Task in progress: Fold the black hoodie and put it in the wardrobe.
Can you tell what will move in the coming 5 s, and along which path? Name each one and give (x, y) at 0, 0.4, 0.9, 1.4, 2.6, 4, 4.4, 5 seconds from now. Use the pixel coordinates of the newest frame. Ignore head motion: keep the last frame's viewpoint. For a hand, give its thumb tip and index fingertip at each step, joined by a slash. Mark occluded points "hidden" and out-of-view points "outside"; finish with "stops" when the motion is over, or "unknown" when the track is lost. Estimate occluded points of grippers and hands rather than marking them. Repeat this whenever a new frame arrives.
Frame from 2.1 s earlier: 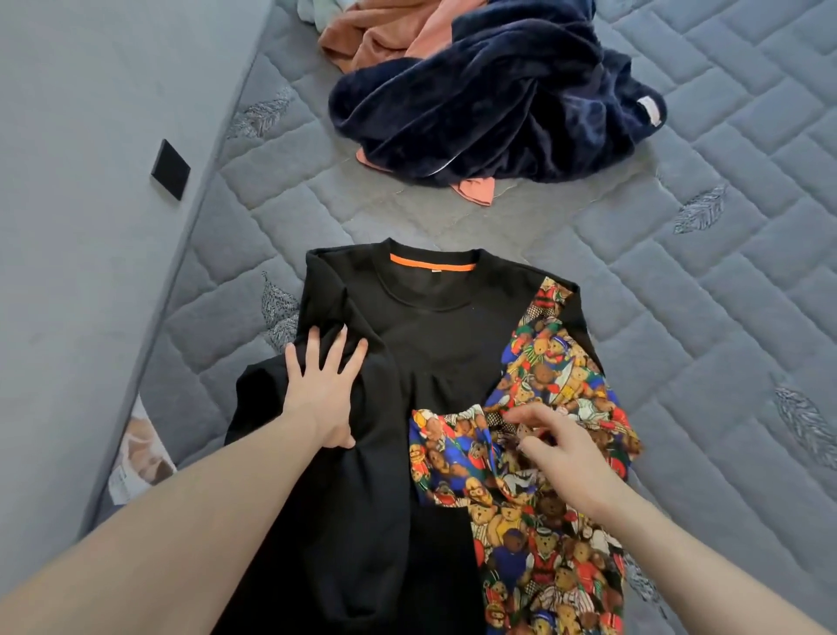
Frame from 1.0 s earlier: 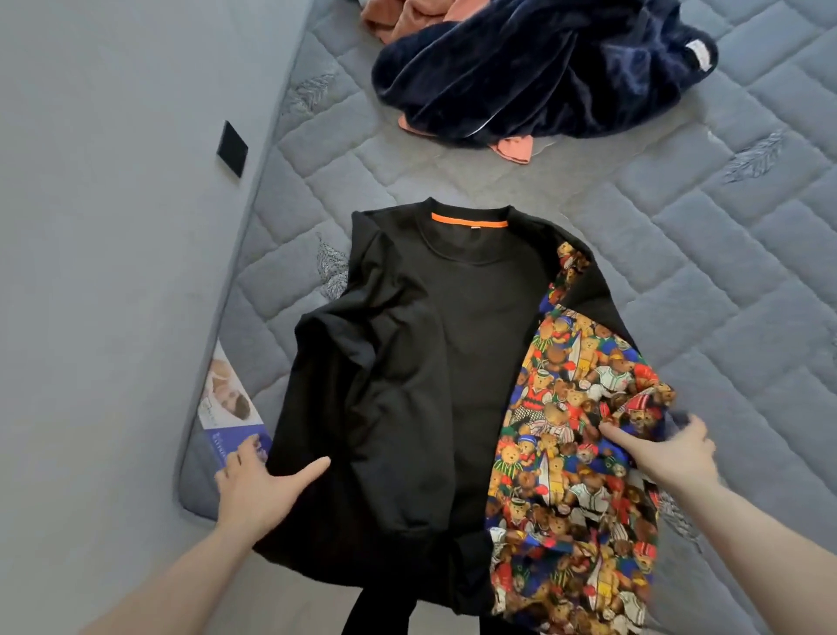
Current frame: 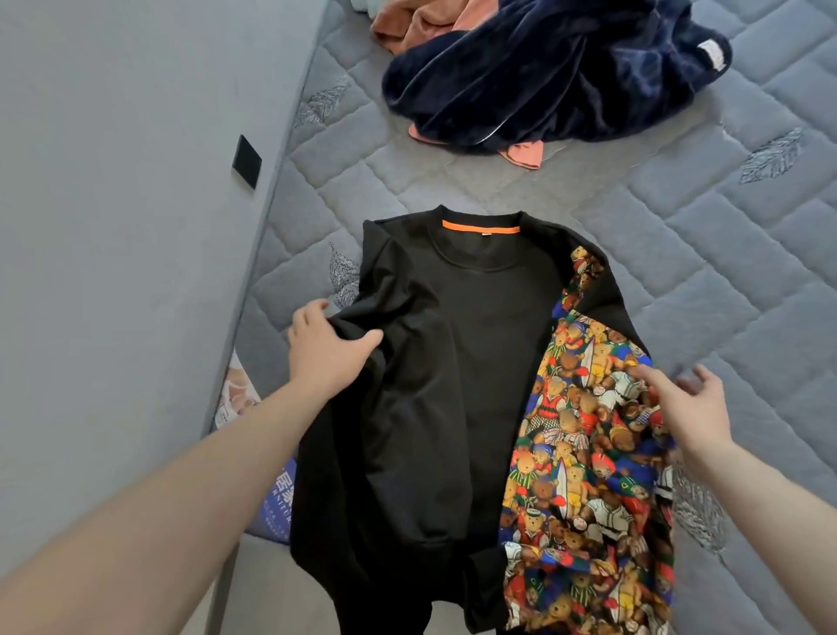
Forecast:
black sweatshirt with teddy bear print: (481, 426) (495, 412) (499, 400) (496, 407) (494, 425) (483, 415) (474, 424) (402, 417)
left hand: (380, 329)/(326, 303) (394, 307)/(400, 287) (414, 334)/(388, 267) (476, 383)/(483, 339) (492, 375)/(465, 353) (725, 618)/(597, 512) (580, 554)/(588, 533) (310, 483)/(315, 494)
right hand: (631, 361)/(690, 362) (630, 355)/(630, 357) (620, 326)/(648, 320) (618, 364)/(620, 364) (629, 332)/(661, 317) (607, 404)/(600, 392) (587, 402)/(587, 377) (336, 359)/(361, 313)

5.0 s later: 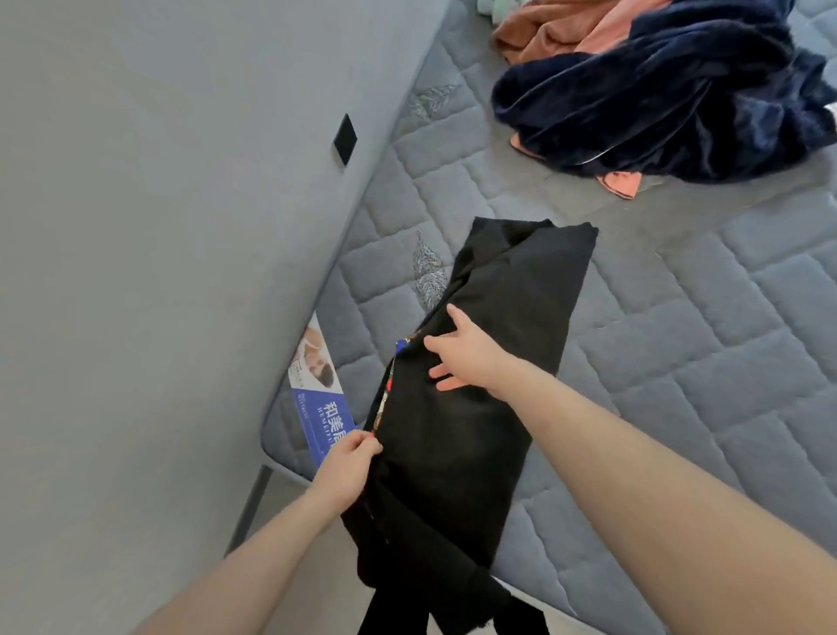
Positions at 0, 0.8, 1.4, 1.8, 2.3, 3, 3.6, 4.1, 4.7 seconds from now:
black sweatshirt with teddy bear print: (471, 406) (469, 403) (465, 390) (463, 376) (481, 364) (489, 305) (464, 371) (454, 379) (454, 413)
left hand: (377, 445)/(381, 455) (350, 511)/(347, 517) (431, 346)/(412, 337) (398, 342)/(391, 334) (512, 273)/(457, 235) (518, 170)/(506, 158) (423, 305)/(451, 305) (422, 308)/(448, 280) (372, 469)/(398, 456)
right hand: (426, 343)/(450, 306) (369, 604)/(373, 579) (495, 394)/(496, 368) (487, 366)/(490, 341) (543, 257)/(594, 261) (620, 136)/(614, 142) (553, 354)/(532, 341) (547, 349)/(520, 293) (484, 526)/(451, 481)

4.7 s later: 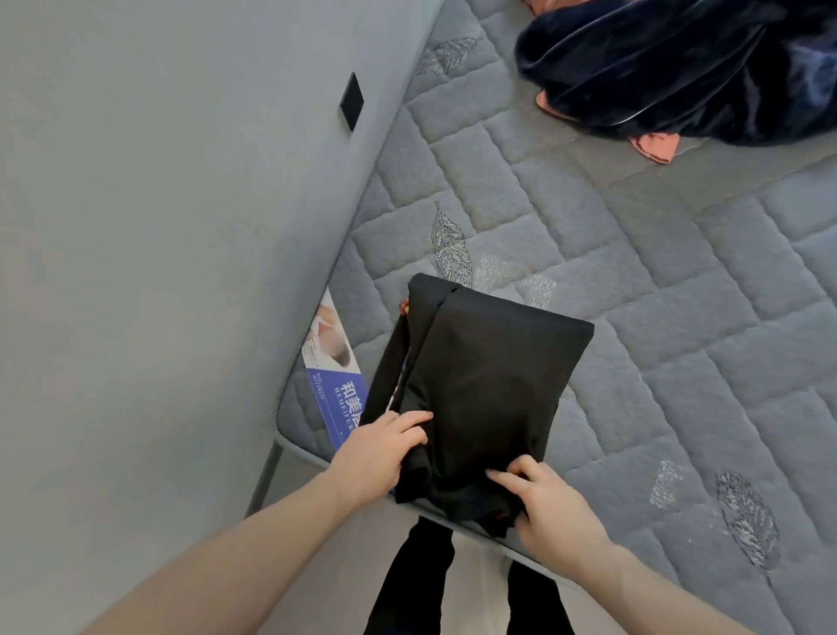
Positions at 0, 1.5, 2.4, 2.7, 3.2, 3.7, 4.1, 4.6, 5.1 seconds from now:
black sweatshirt with teddy bear print: (481, 393) (483, 402) (478, 398) (521, 426) (505, 453) (501, 455) (504, 457) (623, 521) hidden
left hand: (397, 452)/(424, 438) (473, 482)/(438, 498) (461, 370)/(452, 334) (512, 486)/(525, 384) (533, 542)/(579, 459) (458, 477)/(400, 467) (469, 455)/(412, 481) (580, 547)/(538, 513) unknown
right hand: (516, 508)/(480, 463) (552, 438)/(552, 400) (476, 435)/(513, 392) (520, 446)/(505, 425) (616, 428)/(654, 409) (543, 418)/(564, 397) (546, 417)/(551, 424) (747, 503)/(694, 501) unknown

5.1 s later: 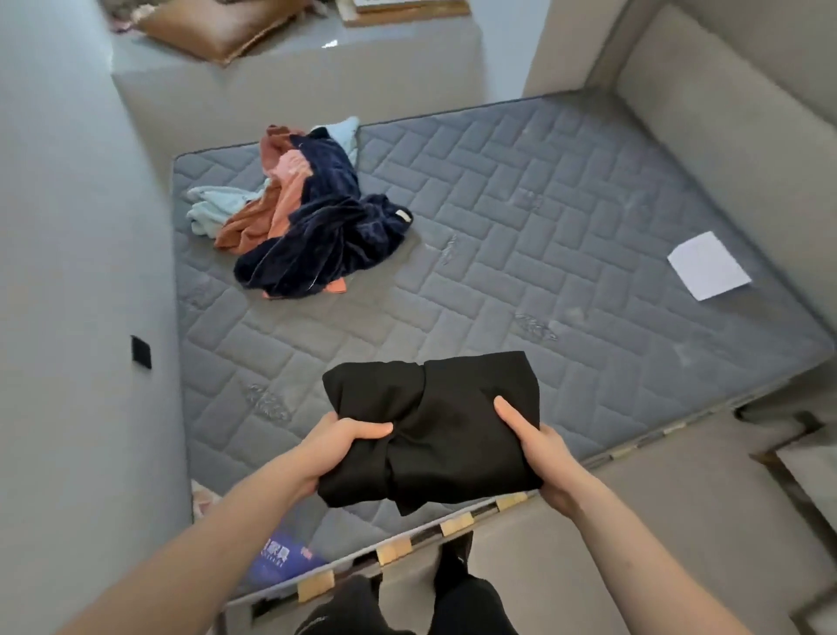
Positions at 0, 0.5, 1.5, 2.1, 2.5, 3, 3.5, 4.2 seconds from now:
black sweatshirt with teddy bear print: (434, 429) (765, 545) hidden hidden hidden hidden hidden hidden
left hand: (390, 437)/(377, 424) (700, 491)/(662, 468) unknown
right hand: (489, 401)/(488, 415) outside unknown

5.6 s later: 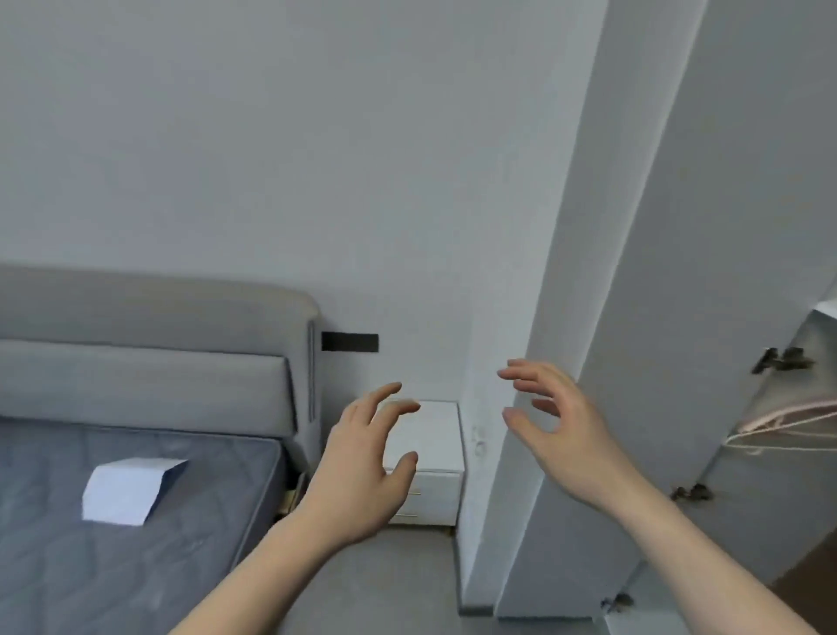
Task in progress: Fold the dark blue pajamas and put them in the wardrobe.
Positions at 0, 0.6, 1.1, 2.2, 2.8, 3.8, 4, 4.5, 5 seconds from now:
left hand: (410, 453)/(420, 409) outside unknown
right hand: (505, 410)/(498, 377) outside unknown

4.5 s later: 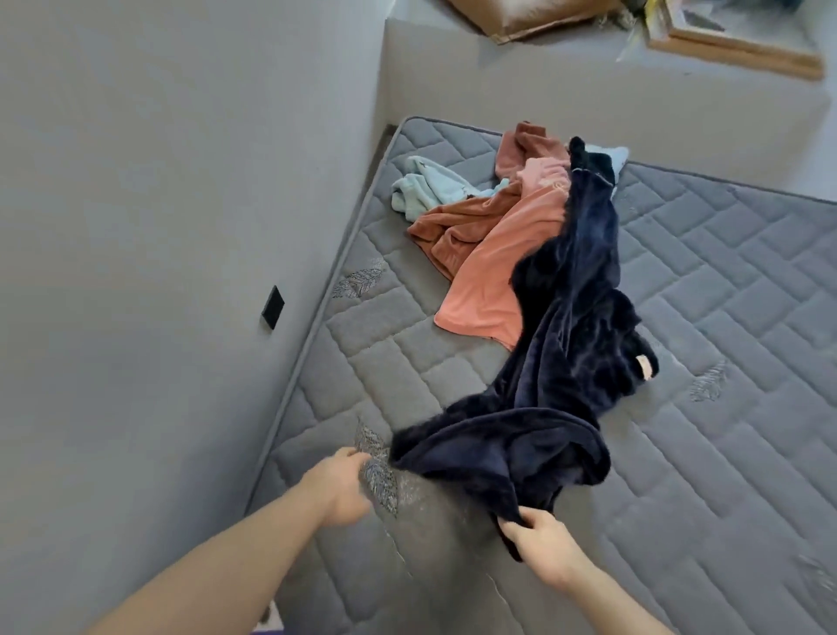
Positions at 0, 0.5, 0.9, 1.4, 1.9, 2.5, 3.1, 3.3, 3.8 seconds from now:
dark blue velvet pajama top: (556, 373) outside outside hidden hidden outside outside outside hidden
left hand: (371, 499)/(369, 450) outside outside unknown
right hand: (500, 519)/(507, 544) outside unknown

